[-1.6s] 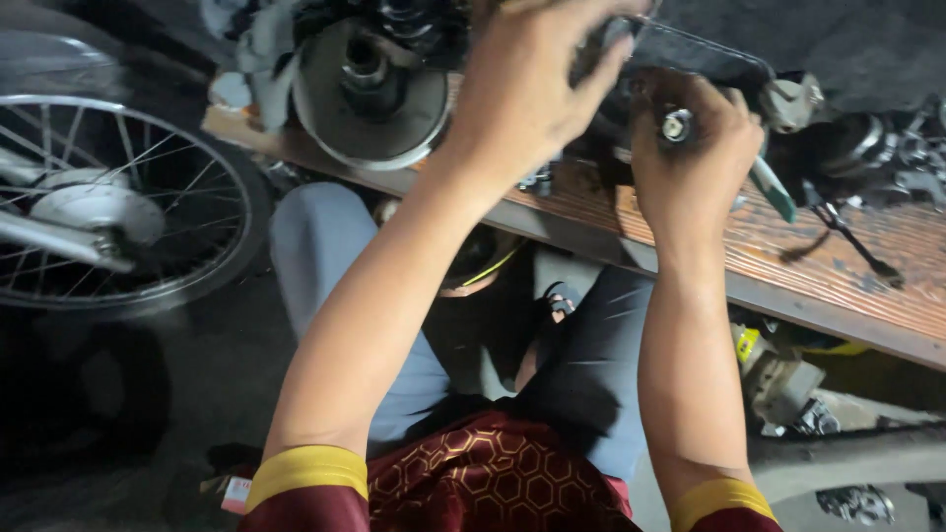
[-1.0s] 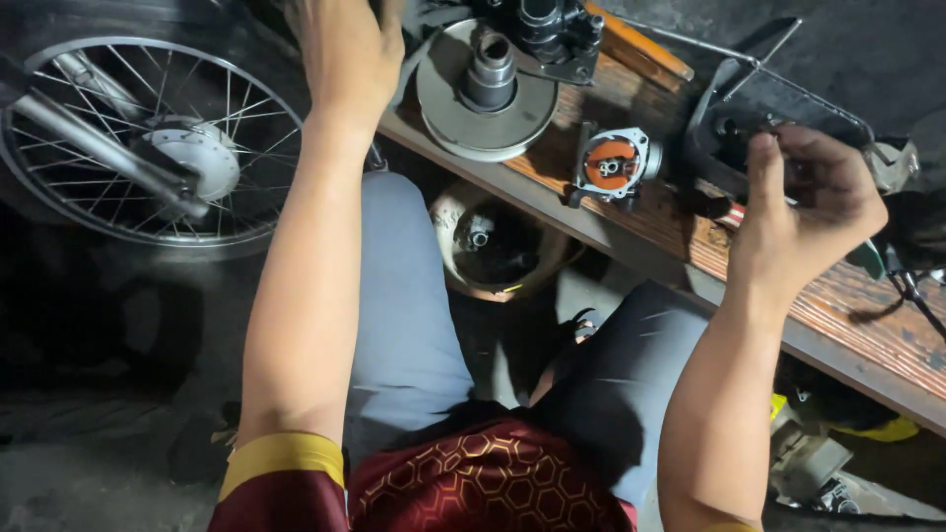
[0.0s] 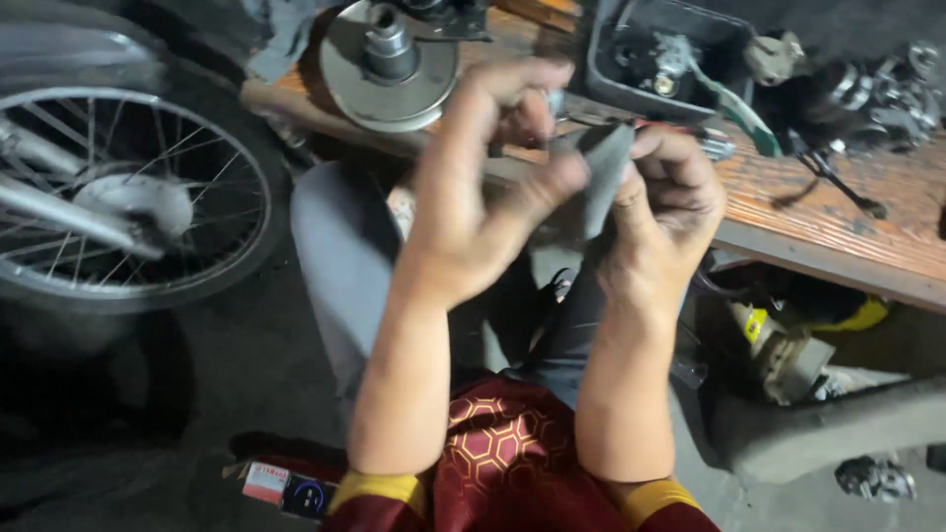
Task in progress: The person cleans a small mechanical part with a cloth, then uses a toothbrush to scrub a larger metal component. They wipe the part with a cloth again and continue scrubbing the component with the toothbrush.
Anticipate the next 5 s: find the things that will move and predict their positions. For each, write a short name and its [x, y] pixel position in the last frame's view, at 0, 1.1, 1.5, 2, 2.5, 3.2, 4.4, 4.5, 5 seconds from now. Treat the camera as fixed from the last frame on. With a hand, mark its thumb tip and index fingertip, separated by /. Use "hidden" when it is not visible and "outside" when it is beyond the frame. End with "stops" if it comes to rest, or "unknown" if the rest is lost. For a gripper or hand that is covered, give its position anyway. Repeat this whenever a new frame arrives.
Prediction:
dark gray cloth: [588, 185] [593, 223] [556, 214] [562, 216] [584, 203] [592, 196] [597, 229] [602, 225] [604, 202]
small brass carburetor jet: hidden hidden [601, 190] [615, 179] [610, 164] [618, 187] [621, 179] stops
left hand: [566, 158]/[557, 101] [617, 193]/[622, 181] [551, 170]/[556, 193] [596, 197]/[569, 199] [596, 166]/[603, 154] [616, 187]/[616, 175] [609, 173]/[619, 175] [610, 177]/[620, 179] [608, 175]/[613, 170]
right hand: [622, 170]/[634, 153] [620, 199]/[624, 200] [626, 193]/[617, 196] [643, 178]/[636, 182] [580, 206]/[601, 162] [629, 183]/[628, 177] [665, 184]/[644, 175] [668, 186]/[651, 175] [632, 186]/[645, 177]

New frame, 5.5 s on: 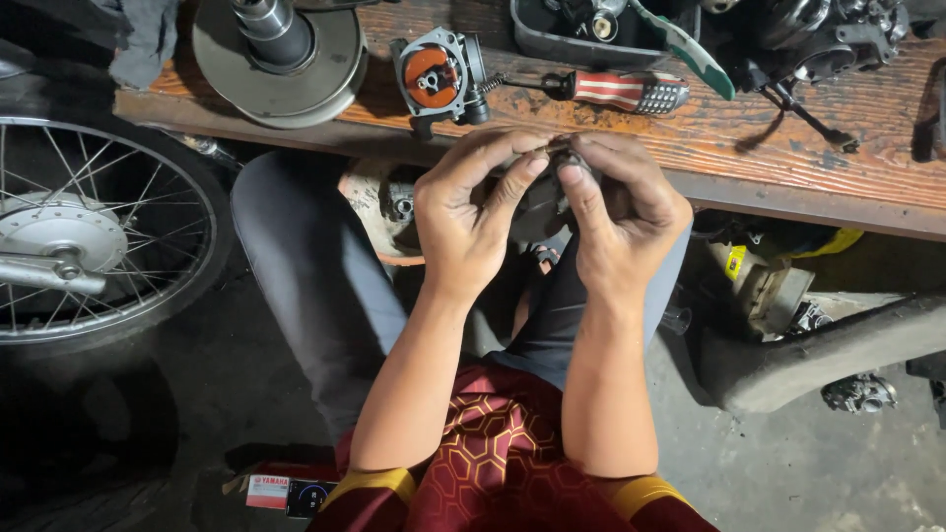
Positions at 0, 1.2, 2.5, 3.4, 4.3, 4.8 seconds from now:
dark gray cloth: [541, 195] [539, 165] [542, 180] [545, 207] hidden hidden
small brass carburetor jet: [553, 146] hidden hidden [560, 155] [544, 92] [508, 86]
left hand: [544, 156]/[543, 139] [534, 176]/[520, 125] [532, 168]/[495, 200] [547, 167]/[517, 188] unknown
right hand: [564, 158]/[581, 141] [559, 175]/[578, 160] [551, 157]/[561, 131] [558, 166]/[570, 136] [571, 100]/[573, 96] [530, 96]/[532, 85]

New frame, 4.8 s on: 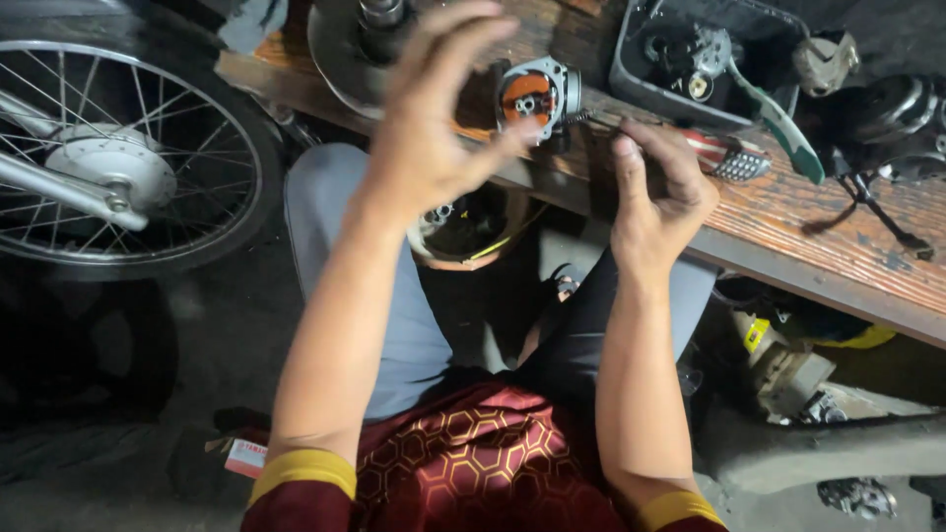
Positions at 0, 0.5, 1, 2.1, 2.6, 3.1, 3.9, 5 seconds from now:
small brass carburetor jet: [603, 126] [594, 140] [563, 136] [549, 135] [550, 132] [556, 133] [567, 133] [563, 126]
carburetor body with orange float: [532, 100] [548, 117] [550, 118] [548, 119] [547, 115] [553, 117] [556, 121] [561, 121]
left hand: [530, 114]/[503, 27] [557, 143]/[537, 73] [569, 143]/[535, 74] [566, 138]/[538, 75] [548, 146]/[536, 75] [574, 147]/[554, 114] [571, 132]/[574, 106] [581, 130]/[567, 98]
right hand: [623, 140]/[626, 129] [606, 152]/[617, 146] [571, 141]/[576, 136] [558, 137]/[573, 138] [555, 136]/[568, 142] [544, 156]/[562, 70] [560, 134]/[568, 74] [568, 140]/[569, 72]

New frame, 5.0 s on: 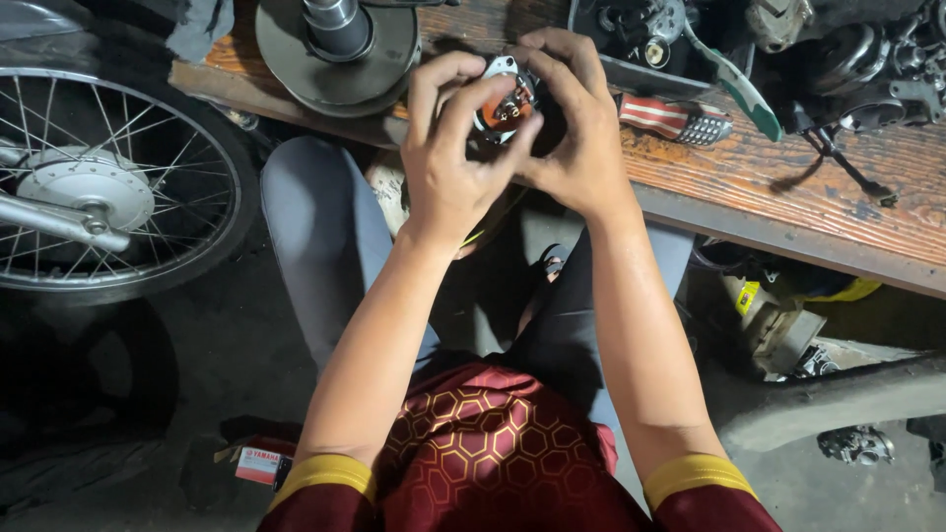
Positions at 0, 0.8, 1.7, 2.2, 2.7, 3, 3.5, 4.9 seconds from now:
green and white toothbrush: [735, 81] [735, 81] [735, 81] [735, 81] [760, 84] [765, 75] [768, 56] [770, 77]
gray metal carburetor float bowl: [659, 30] [659, 30] [659, 30] [677, 25] [675, 32] outside outside outside
left hand: [530, 110]/[512, 80] [523, 104]/[512, 102] [539, 110]/[511, 77] [694, 29]/outside [682, 42]/outside [695, 4]/outside outside outside
right hand: [520, 121]/[512, 53] [491, 126]/[513, 53] [557, 143]/[563, 74] [747, 115]/[795, 74] [787, 113]/[796, 99] [793, 94]/[795, 96] [807, 57]/[803, 76] [819, 102]/[802, 94]

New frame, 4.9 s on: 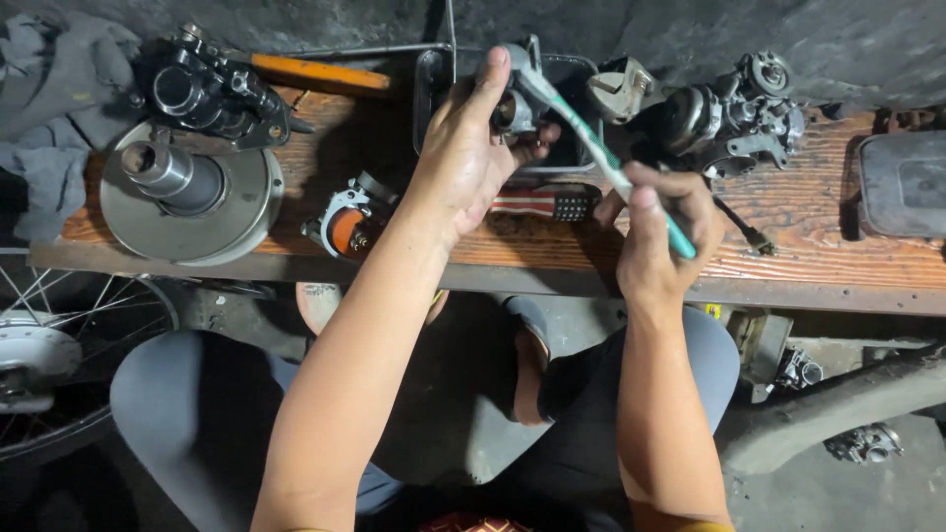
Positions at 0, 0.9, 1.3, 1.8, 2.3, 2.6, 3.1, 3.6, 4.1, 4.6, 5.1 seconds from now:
green and white toothbrush: [606, 160] [632, 157] [614, 178] [607, 142] [583, 159] [593, 151] [585, 174] [609, 159] [611, 124] stops
gray metal carburetor float bowl: [514, 89] [506, 70] [504, 71] [522, 100] [499, 74] [510, 85] [509, 85] [498, 76] [522, 72] [517, 81] [518, 80]
left hand: [501, 56]/[526, 73] [478, 52]/[477, 34] [497, 68]/[483, 50] [521, 89]/[512, 66] [491, 63]/[511, 55] [498, 61]/[518, 63] [488, 52]/[515, 59] [526, 104]/[476, 41] [555, 110]/[524, 38] [547, 119]/[530, 81] [552, 115]/[531, 76]
right hand: [646, 187]/[635, 175] [663, 193]/[655, 181] [623, 172]/[616, 173] [628, 179]/[627, 155] [605, 193]/[608, 180] [617, 191]/[611, 176] [620, 214]/[618, 204] [606, 137]/[606, 156] [641, 164]/[638, 152] [637, 168]/[637, 162] [643, 166]/[636, 161]

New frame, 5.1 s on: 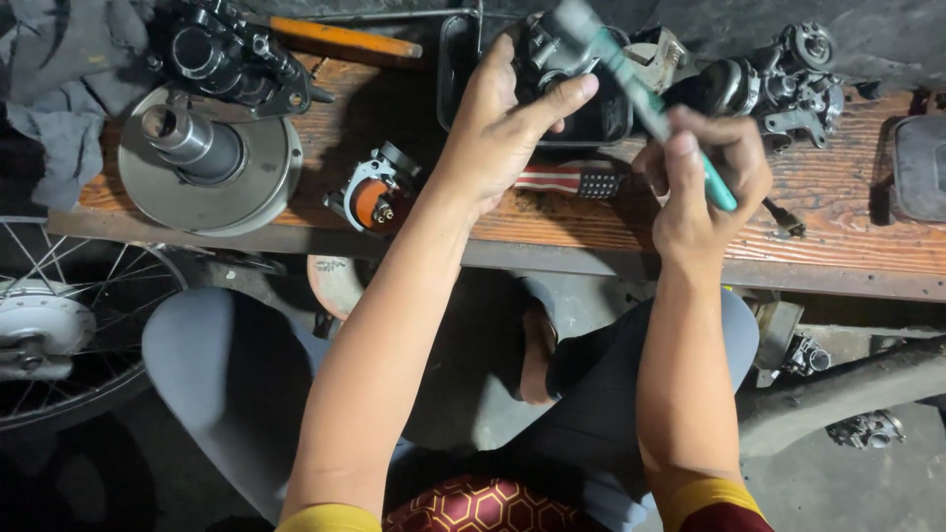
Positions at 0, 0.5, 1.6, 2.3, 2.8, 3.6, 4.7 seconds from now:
green and white toothbrush: [650, 106] [676, 119] [670, 110] [647, 125] [674, 104] [686, 120] [647, 145]
left hand: [588, 88]/[567, 46] [590, 88]/outside [587, 75]/[576, 21] [586, 77]/[574, 23] [591, 73]/[564, 10] [581, 77]/[534, 15] [586, 77]/[556, 15]
right hand: [681, 143]/[672, 138] [710, 123]/[696, 132] [701, 146]/[694, 138] [687, 150]/[678, 147] [703, 142]/[698, 131] [718, 129]/[702, 135] [656, 127]/[652, 149]

